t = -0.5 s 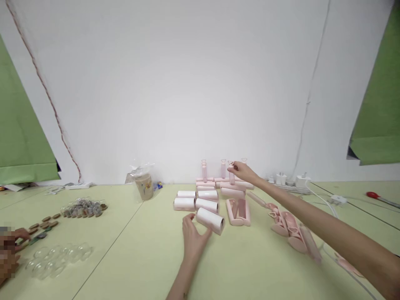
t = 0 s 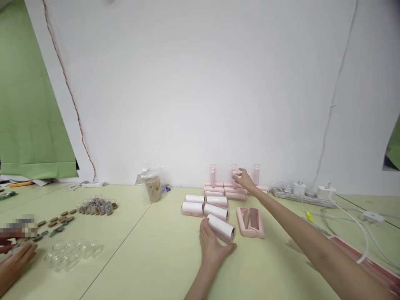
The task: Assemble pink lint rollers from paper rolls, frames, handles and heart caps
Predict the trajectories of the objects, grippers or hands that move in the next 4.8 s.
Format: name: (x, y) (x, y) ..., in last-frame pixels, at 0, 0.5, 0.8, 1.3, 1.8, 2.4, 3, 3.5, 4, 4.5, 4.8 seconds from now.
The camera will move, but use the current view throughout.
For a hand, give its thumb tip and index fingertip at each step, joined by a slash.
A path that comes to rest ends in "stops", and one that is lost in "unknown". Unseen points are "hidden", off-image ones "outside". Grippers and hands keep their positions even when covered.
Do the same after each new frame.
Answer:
white paper roll: (221, 227) (258, 267) (276, 273) (271, 284) (255, 276) (258, 286) (259, 291) (251, 289) (231, 270) (226, 260) (227, 257)
translucent roller cover: (219, 234) (251, 278) (260, 273) (224, 239) (222, 234) stops
round pink end cap: hidden hidden hidden (250, 273) (254, 265) (258, 255) (256, 257) (246, 257) hidden hidden hidden
round pink end cap: hidden hidden hidden (254, 278) (260, 269) (268, 258) (278, 271) (270, 281) (279, 251) (257, 262) (245, 269)
left hand: (232, 244)/(208, 218) (263, 285)/(250, 224) (269, 271)/(252, 232) (230, 246)/(211, 227) (264, 269)/(229, 232) (265, 270)/(252, 251) (265, 272)/(256, 253) (253, 252)/(252, 260) (222, 232)/(228, 238) (217, 234)/(229, 243) (219, 234)/(234, 237)
right hand: (232, 173)/(233, 170) (255, 244)/(243, 267) (266, 249)/(255, 255) (259, 260)/(248, 257) (260, 254)/(250, 244) (268, 261)/(256, 250) (279, 266)/(279, 280) (275, 285)/(265, 288) (279, 246)/(271, 246) outside/(223, 286) outside/(227, 289)

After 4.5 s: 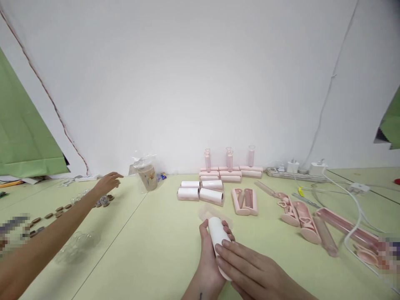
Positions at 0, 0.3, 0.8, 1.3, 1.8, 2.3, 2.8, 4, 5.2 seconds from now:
white paper roll: (220, 242) (221, 239) (216, 235) (211, 231) (216, 233) (218, 234) (218, 236) (246, 260) (252, 281)
round pink end cap: (251, 241) (239, 248) (220, 258) (215, 252) (220, 255) (224, 257) (229, 253) hidden hidden
pink roller frame: (239, 202) (239, 202) (239, 202) (245, 207) (245, 219) (253, 213) (227, 227) (264, 269) (272, 286)
left hand: (212, 217)/(223, 225) (214, 217)/(228, 219) (205, 212)/(220, 221) (203, 209)/(214, 218) (206, 209)/(216, 218) (207, 210)/(218, 223) (205, 215)/(211, 216) (272, 285)/(252, 240) outside/(254, 267)
right hand: (235, 285)/(217, 266) (239, 282)/(221, 269) (241, 219)/(230, 215) (238, 201)/(241, 201) (239, 218)/(236, 203) (246, 205)/(250, 210) (233, 222)/(227, 208) (269, 262)/(269, 257) outside/(282, 287)

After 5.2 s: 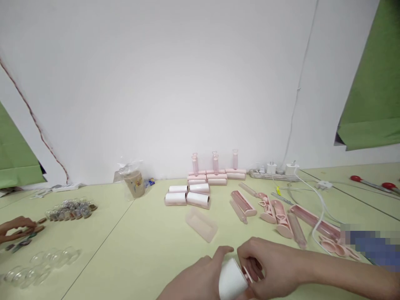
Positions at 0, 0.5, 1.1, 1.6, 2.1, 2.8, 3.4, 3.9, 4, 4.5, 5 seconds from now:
white paper roll: (231, 280) (215, 248) (215, 225) (216, 233) (216, 240) (228, 253) (228, 253) (229, 253) (229, 253) (228, 254) (226, 258)
translucent roller cover: (202, 225) (202, 225) (213, 242) (215, 246) (215, 247) (223, 261) (221, 264) (221, 263) (221, 264) (224, 266) (229, 276)
pink roller frame: (248, 282) (227, 249) (214, 213) (214, 222) (216, 229) (227, 241) (227, 241) (228, 242) (228, 242) (227, 244) (225, 247)
clear pink tube handle: (239, 212) (239, 212) (239, 212) (239, 212) (239, 212) (239, 212) (237, 213) (221, 224) (221, 225) (222, 232) (225, 238)
left hand: outside/(233, 266) (231, 242)/(223, 228) (208, 243)/(199, 217) (214, 252)/(206, 227) (214, 253)/(205, 229) (219, 261)/(214, 235) (220, 262)/(214, 236) (221, 262)/(215, 237) (222, 264)/(215, 236) (221, 263)/(214, 238) (218, 266)/(213, 242)
right hand: (254, 295)/(257, 282) (241, 270)/(227, 231) (222, 216)/(213, 208) (221, 225)/(211, 218) (220, 233)/(212, 228) (240, 199)/(245, 201) (228, 203)/(233, 203) (225, 222)/(223, 213) (228, 227)/(223, 217) (227, 231)/(224, 229) (229, 224)/(219, 197)

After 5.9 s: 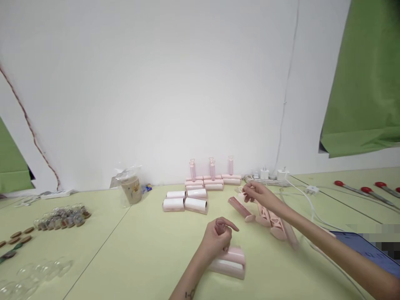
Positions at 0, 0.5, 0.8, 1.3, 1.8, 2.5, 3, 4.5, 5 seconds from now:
white paper roll: (227, 266) (226, 264) (222, 263) (227, 264) (226, 265) (226, 262) (225, 263) (225, 267) (239, 180)
translucent roller cover: (226, 272) (225, 271) (222, 270) (228, 270) (225, 271) (225, 269) (225, 270) (225, 272) (239, 183)
pink roller frame: (230, 255) (228, 254) (223, 253) (227, 253) (226, 254) (225, 251) (225, 251) (226, 256) (237, 176)
clear pink tube handle: (221, 231) (220, 231) (220, 232) (219, 227) hidden hidden hidden (223, 239) (233, 167)
pink heart cap: (246, 193) (218, 213) (218, 211) (219, 212) (219, 211) (217, 214) (215, 212) (224, 218) (232, 159)
left hand: (232, 228)/(235, 231) (232, 233)/(227, 236) (223, 226)/(227, 238) (220, 211)/(226, 227) (211, 219)/(223, 237) (220, 220)/(225, 232) (211, 218)/(223, 241) (217, 221)/(231, 229) unknown
right hand: (241, 186)/(241, 194) (218, 220)/(219, 222) (215, 218)/(216, 222) (218, 218)/(214, 222) (213, 222)/(195, 219) (215, 231)/(213, 229) (204, 219)/(205, 233) (220, 234)/(220, 230) (227, 161)/(228, 161)

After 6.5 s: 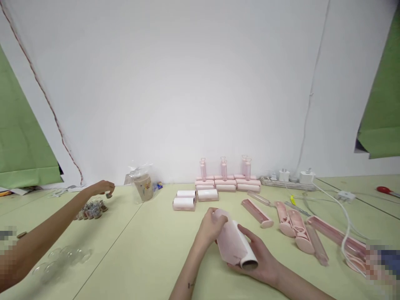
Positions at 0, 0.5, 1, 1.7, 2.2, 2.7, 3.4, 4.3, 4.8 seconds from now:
white paper roll: (241, 244) (257, 228) (251, 234) (248, 260) (250, 254) (228, 227) (224, 229) (206, 226) (207, 227)
translucent roller cover: (228, 242) (220, 224) (225, 225) stops
round pink end cap: hidden (244, 222) (238, 225) (228, 221) (233, 223) hidden hidden hidden hidden
round pink end cap: hidden hidden (242, 236) (230, 253) (233, 245) (245, 213) (228, 236) (209, 243) (211, 244)
left hand: (228, 217)/(223, 214) (214, 223)/(206, 209) (240, 241)/(243, 226) (223, 217)/(227, 218) (231, 224)/(237, 219) (210, 215)/(215, 213) (215, 218)/(225, 218) (201, 212)/(206, 214) (203, 210)/(209, 213)
right hand: (236, 226)/(225, 235) (252, 215)/(241, 212) (245, 217)/(237, 216) (230, 242)/(228, 243) (233, 233)/(231, 239) (246, 220)/(243, 208) (240, 248)/(228, 238) (252, 207)/(256, 205) (260, 210)/(264, 212)

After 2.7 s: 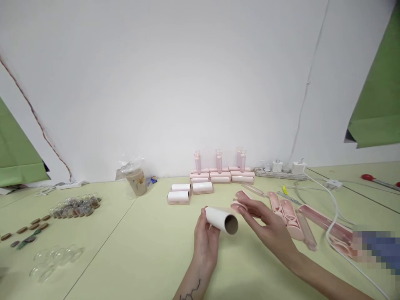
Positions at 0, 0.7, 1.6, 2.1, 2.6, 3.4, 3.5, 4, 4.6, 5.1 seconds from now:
white paper roll: (221, 220) (216, 222) (194, 226) (191, 230) (193, 233) (212, 242) (217, 242) (237, 250) (254, 292) (242, 252)
round pink end cap: (238, 206) (221, 230) (203, 236) (205, 237) (208, 240) hidden hidden hidden hidden hidden
pink roller frame: (247, 199) (247, 199) (246, 198) (254, 202) (267, 205) (228, 230) (232, 231) (241, 263) (260, 291) (244, 240)
left hand: (204, 208)/(208, 206) (209, 211)/(219, 211) (195, 206)/(200, 208) (196, 204)/(202, 207) (199, 205)/(205, 208) (213, 214)/(208, 208) (217, 215)/(210, 207) (253, 263)/(235, 220) outside/(255, 267) (242, 252)/(231, 222)
right hand: (240, 213)/(237, 201) (233, 241)/(222, 233) (245, 198)/(248, 196) (252, 201)/(256, 203) (267, 211)/(268, 202) (222, 220)/(231, 226) (224, 220)/(232, 225) (246, 234)/(244, 233) (267, 282)/(264, 283) (245, 249)/(237, 240)

